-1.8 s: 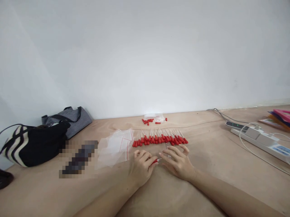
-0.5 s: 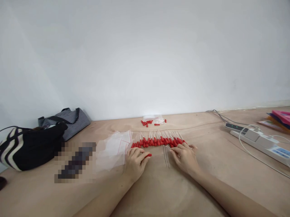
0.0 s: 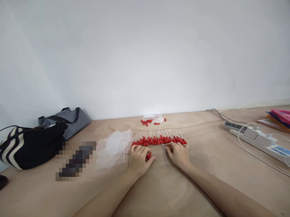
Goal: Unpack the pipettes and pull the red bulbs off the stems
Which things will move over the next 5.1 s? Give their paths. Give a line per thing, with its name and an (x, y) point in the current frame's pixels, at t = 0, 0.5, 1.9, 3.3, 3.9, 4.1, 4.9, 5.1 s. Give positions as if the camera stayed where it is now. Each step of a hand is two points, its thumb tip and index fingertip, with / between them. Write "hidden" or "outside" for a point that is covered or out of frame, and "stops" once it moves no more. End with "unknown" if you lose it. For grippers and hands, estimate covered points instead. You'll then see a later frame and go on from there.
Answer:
clear glass pipette stem: (167, 149) (166, 155) hidden hidden hidden hidden hidden hidden
red rubber bulb: hidden (148, 143) (158, 158) (141, 156) (141, 156) (143, 156) hidden hidden
clear glass pipette stem: hidden hidden (162, 158) (160, 153) (159, 157) (157, 156) (157, 159) (157, 159)
left hand: (154, 156)/(150, 156) (151, 144)/(149, 143) (157, 159)/(158, 158) (140, 151)/(140, 152) (143, 163)/(146, 154) (145, 161)/(146, 154) (159, 146)/(157, 143) (160, 142)/(157, 144)
right hand: (168, 146)/(169, 148) (174, 143)/(173, 146) (163, 157)/(162, 159) (164, 154)/(160, 152) (167, 177)/(159, 155) (163, 173)/(158, 157) (169, 145)/(169, 149) (168, 145)/(169, 151)

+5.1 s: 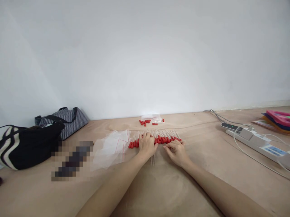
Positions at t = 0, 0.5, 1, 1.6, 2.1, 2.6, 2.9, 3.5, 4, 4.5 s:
red rubber bulb: (155, 141) (149, 157) (153, 161) (153, 162) (152, 163) (153, 163) (153, 163) (135, 146) (135, 154) (139, 154)
clear glass pipette stem: (154, 134) (157, 157) (157, 161) (157, 162) (157, 163) (157, 163) (157, 164) (160, 147) (156, 154) (155, 156)
left hand: (157, 143)/(155, 144) (144, 158)/(146, 157) (152, 162)/(154, 156) (151, 162)/(151, 162) (151, 162)/(150, 164) (151, 163)/(150, 164) (149, 162)/(148, 164) (133, 149)/(137, 145) (139, 151)/(140, 148) (142, 154)/(144, 151)
right hand: (165, 146)/(166, 151) (159, 158)/(154, 150) (160, 160)/(154, 158) (159, 161)/(153, 160) (160, 162)/(151, 160) (161, 161)/(156, 161) (162, 161)/(159, 161) (167, 152)/(159, 146) (160, 157)/(155, 156) (158, 159)/(153, 155)

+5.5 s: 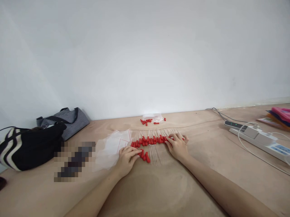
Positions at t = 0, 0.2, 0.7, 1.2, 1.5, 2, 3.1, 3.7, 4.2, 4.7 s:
red rubber bulb: (166, 139) (167, 139) (154, 158) (153, 158) (153, 157) (153, 159) (137, 151) (138, 154) hidden hidden
clear glass pipette stem: (164, 133) (164, 132) (152, 146) (157, 157) (157, 157) (157, 159) (161, 150) (160, 153) (160, 157) hidden
red rubber bulb: hidden hidden hidden hidden hidden hidden hidden hidden (159, 140) (151, 156)
clear glass pipette stem: hidden hidden hidden hidden hidden hidden hidden hidden (158, 133) (151, 143)
left hand: (137, 155)/(142, 152) (136, 151)/(139, 147) (155, 150)/(157, 158) (154, 157)/(155, 156) (153, 157)/(155, 155) (150, 157)/(156, 157) (136, 153)/(138, 149) (137, 148)/(138, 150) (146, 154)/(147, 155) (151, 151)/(154, 153)
right hand: (168, 140)/(166, 140) (169, 141)/(167, 139) (158, 162)/(156, 159) (161, 158)/(155, 154) (161, 156)/(156, 155) (162, 158)/(154, 156) (168, 153)/(159, 147) (163, 150)/(159, 149) (163, 142)/(158, 141) (157, 160)/(151, 160)

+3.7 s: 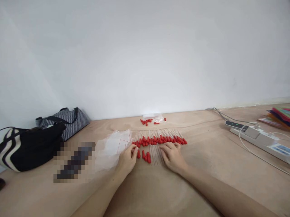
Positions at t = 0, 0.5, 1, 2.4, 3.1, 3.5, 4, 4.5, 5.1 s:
red rubber bulb: hidden (159, 140) (152, 156) (153, 159) (144, 150) (133, 151) (135, 152) hidden hidden
clear glass pipette stem: hidden (158, 133) (152, 143) (158, 159) (157, 146) (162, 150) (160, 155) (161, 157) hidden
red rubber bulb: hidden hidden hidden hidden hidden hidden hidden (169, 139) (162, 145)
clear glass pipette stem: hidden hidden hidden hidden hidden hidden hidden (168, 133) (156, 140)
left hand: (137, 148)/(138, 150) (146, 154)/(147, 155) (152, 152)/(154, 153) (152, 158)/(154, 159) (144, 151)/(146, 152) (133, 151)/(134, 149) (140, 153)/(138, 153) (141, 153)/(141, 153) (150, 153)/(152, 152)
right hand: (163, 150)/(159, 149) (163, 142)/(158, 141) (157, 161)/(152, 160) (161, 158)/(155, 157) (164, 153)/(156, 147) (169, 153)/(160, 149) (161, 156)/(157, 154) (170, 140)/(168, 137) (163, 148)/(160, 146)

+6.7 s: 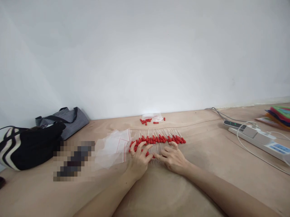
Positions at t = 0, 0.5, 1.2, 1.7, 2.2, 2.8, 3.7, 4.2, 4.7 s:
red rubber bulb: (152, 156) (135, 144) (137, 153) hidden hidden hidden hidden hidden hidden
clear glass pipette stem: (156, 156) (162, 143) (160, 153) (161, 155) hidden hidden hidden hidden hidden
red rubber bulb: hidden hidden hidden (175, 138) (170, 140) (148, 152) (151, 154) stops
clear glass pipette stem: hidden hidden hidden (173, 132) (164, 136) (155, 151) (156, 155) stops
left hand: (150, 155)/(152, 156) (134, 147)/(138, 143) (141, 152)/(140, 154) (141, 150)/(141, 152) (148, 150)/(150, 152) (150, 152)/(149, 153) (150, 153)/(152, 155) (149, 152)/(151, 155) (146, 151)/(149, 153)
right hand: (163, 156)/(153, 155) (170, 150)/(161, 142) (162, 153)/(160, 156) (174, 144)/(173, 141) (167, 145)/(165, 142) (158, 157)/(152, 153) (162, 154)/(152, 151) (162, 154)/(151, 151) (163, 154)/(153, 150)

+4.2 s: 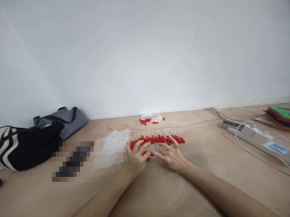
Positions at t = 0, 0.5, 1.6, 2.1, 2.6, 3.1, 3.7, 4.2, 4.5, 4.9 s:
red rubber bulb: (150, 155) (151, 154) (133, 156) hidden hidden hidden hidden hidden hidden hidden
clear glass pipette stem: (155, 156) (155, 155) (161, 152) (162, 156) (162, 156) hidden hidden hidden hidden hidden
red rubber bulb: hidden hidden hidden (177, 139) (176, 138) (150, 152) (152, 153) (151, 155) (149, 154) (131, 146)
clear glass pipette stem: hidden hidden hidden (174, 133) (173, 132) (145, 140) (156, 153) (155, 155) (154, 154) (163, 144)
left hand: (148, 152)/(151, 155) (145, 151)/(148, 153) (134, 154)/(129, 155) (141, 152)/(138, 154) (148, 154)/(148, 157) (151, 149)/(153, 152) (152, 153)/(153, 153) (148, 153)/(151, 155) (144, 150)/(147, 153) (133, 146)/(135, 144)
right hand: (162, 154)/(150, 151) (163, 154)/(152, 149) (164, 152)/(159, 152) (175, 139)/(174, 138) (179, 137)/(173, 136) (157, 160)/(149, 159) (158, 153)/(154, 152) (159, 156)/(152, 155) (162, 154)/(152, 153) (166, 147)/(164, 147)

